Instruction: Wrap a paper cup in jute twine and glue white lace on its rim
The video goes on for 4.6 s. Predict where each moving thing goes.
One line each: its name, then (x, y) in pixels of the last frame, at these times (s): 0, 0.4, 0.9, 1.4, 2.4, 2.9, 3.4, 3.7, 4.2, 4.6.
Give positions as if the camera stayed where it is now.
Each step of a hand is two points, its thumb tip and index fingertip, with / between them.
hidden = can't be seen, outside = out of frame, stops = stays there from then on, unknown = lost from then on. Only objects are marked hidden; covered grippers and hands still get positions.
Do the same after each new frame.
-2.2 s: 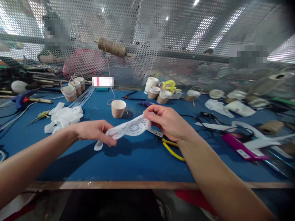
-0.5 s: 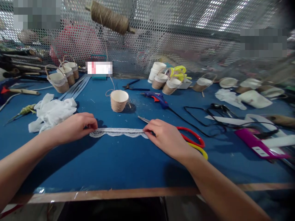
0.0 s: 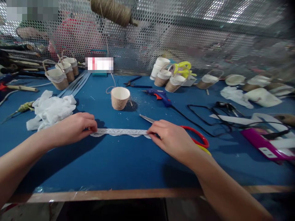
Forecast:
white lace strip: (121, 132) (121, 133) (119, 132) (120, 132) (126, 133) (111, 132) (118, 132) (121, 133) (120, 132) (123, 133)
left hand: (93, 129)/(93, 134) (97, 130)/(91, 135) (108, 134)/(115, 125) (112, 153)/(120, 127) (114, 163)/(121, 129) (105, 120)/(108, 105) (117, 143)/(117, 120) (114, 145)/(115, 121) (115, 151)/(118, 125) (109, 127)/(110, 117)
right hand: (150, 132)/(148, 136) (149, 132)/(148, 137) (124, 161)/(121, 127) (123, 162)/(123, 129) (133, 158)/(132, 126) (109, 159)/(109, 121) (119, 150)/(118, 122) (128, 150)/(125, 121) (125, 160)/(123, 128) (148, 123)/(141, 114)

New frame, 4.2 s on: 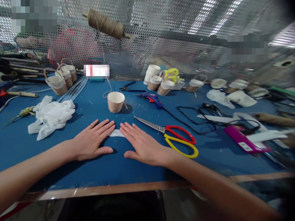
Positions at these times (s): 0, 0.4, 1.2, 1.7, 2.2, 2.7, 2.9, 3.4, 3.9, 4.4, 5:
white lace strip: (117, 133) (120, 133) (118, 130) (118, 130) (115, 110) (117, 109) (117, 107) (116, 109) (117, 111) stops
left hand: (112, 150)/(115, 127) (107, 129)/(107, 120) (99, 124)/(96, 124) (98, 123)/(97, 123) (108, 88)/(107, 87) (110, 91)/(111, 89) (110, 89)/(111, 86) (110, 90)/(110, 87) (112, 106)/(110, 112) (123, 114)/(119, 116) (124, 121)/(122, 118)
right hand: (122, 158)/(119, 129) (141, 123)/(136, 116) (143, 131)/(141, 132) (140, 134)/(140, 135) (126, 126)/(129, 127) (122, 125)/(124, 126) (123, 123)/(124, 124) (121, 125)/(124, 127) (121, 124)/(123, 127) (122, 123)/(122, 124) (173, 139)/(162, 124)

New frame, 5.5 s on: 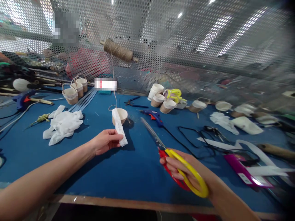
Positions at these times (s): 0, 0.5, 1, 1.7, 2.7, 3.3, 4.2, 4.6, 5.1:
large scissors with red and yellow handles: (166, 152) (159, 162) (150, 174) stops
left hand: (125, 137)/(123, 136) (122, 132)/(122, 131) (119, 129)/(121, 128) (119, 129)/(121, 129) (121, 130)/(120, 130) (123, 131)/(121, 130) (124, 135)/(121, 130) (124, 134)/(121, 129) (125, 135)/(121, 133)

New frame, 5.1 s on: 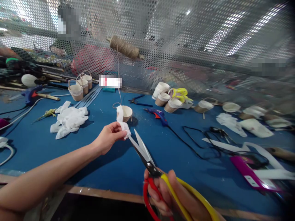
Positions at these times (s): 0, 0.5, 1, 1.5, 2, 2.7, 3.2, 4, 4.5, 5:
large scissors with red and yellow handles: (154, 172) (153, 175) (153, 178) (154, 179) (151, 176) (148, 174) (146, 172) (149, 175) (147, 174) (145, 171)
left hand: (130, 132)/(126, 130) (133, 136)/(131, 128) (133, 135)/(132, 127) (132, 136)/(132, 127) (132, 137)/(132, 128) (132, 135)/(132, 127) (131, 132)/(131, 130) (133, 135)/(128, 135) (133, 136)/(130, 136) (135, 139)/(131, 140)
right hand: (167, 170)/(145, 180) (168, 170)/(144, 182) (167, 173)/(144, 184) (172, 177)/(143, 183) (169, 174)/(141, 181) (165, 169)/(138, 177) (162, 169)/(136, 176) (166, 172)/(138, 178) (164, 170)/(138, 178) (159, 163)/(135, 174)

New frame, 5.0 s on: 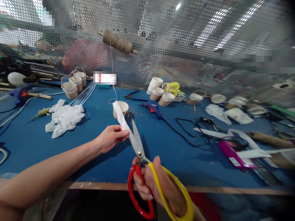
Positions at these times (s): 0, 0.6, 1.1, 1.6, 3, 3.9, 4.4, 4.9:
large scissors with red and yellow handles: (143, 161) (143, 160) (143, 159) (142, 155) (141, 154) (141, 153) stops
left hand: (133, 131)/(129, 134) (133, 132)/(130, 133) (134, 135)/(132, 133) (135, 136)/(132, 134) (127, 121)/(124, 122) (128, 122)/(126, 123) (127, 122)/(126, 123) (128, 124)/(126, 123)
right hand: (156, 152)/(134, 165) (153, 149)/(135, 169) (158, 150)/(134, 165) (151, 144)/(134, 162) (154, 145)/(133, 160) (153, 142)/(133, 160) (152, 142)/(133, 159) (150, 143)/(133, 156)

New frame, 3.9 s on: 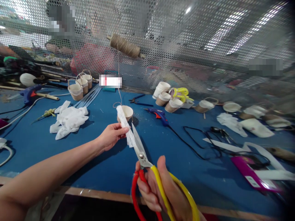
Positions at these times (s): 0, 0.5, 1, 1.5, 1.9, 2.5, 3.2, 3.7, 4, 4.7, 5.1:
large scissors with red and yellow handles: (145, 163) (145, 162) (144, 162) (146, 162) (146, 162) (145, 159) (144, 156) (143, 154) (143, 151) stops
left hand: (132, 129)/(130, 129) (131, 128)/(130, 129) (132, 131)/(130, 129) (131, 133)/(130, 130) (132, 133)/(131, 129) (132, 135)/(132, 128) (134, 137)/(132, 131) (135, 139)/(133, 132) (135, 139)/(133, 133) (127, 122)/(129, 126) (126, 117)/(123, 126)
right hand: (158, 153)/(136, 170) (156, 152)/(135, 168) (154, 153)/(135, 166) (157, 154)/(139, 167) (153, 151)/(139, 168) (156, 150)/(137, 168) (149, 148)/(136, 165) (153, 144)/(135, 160) (147, 144)/(136, 162) (146, 142)/(134, 157) (147, 141)/(135, 158)

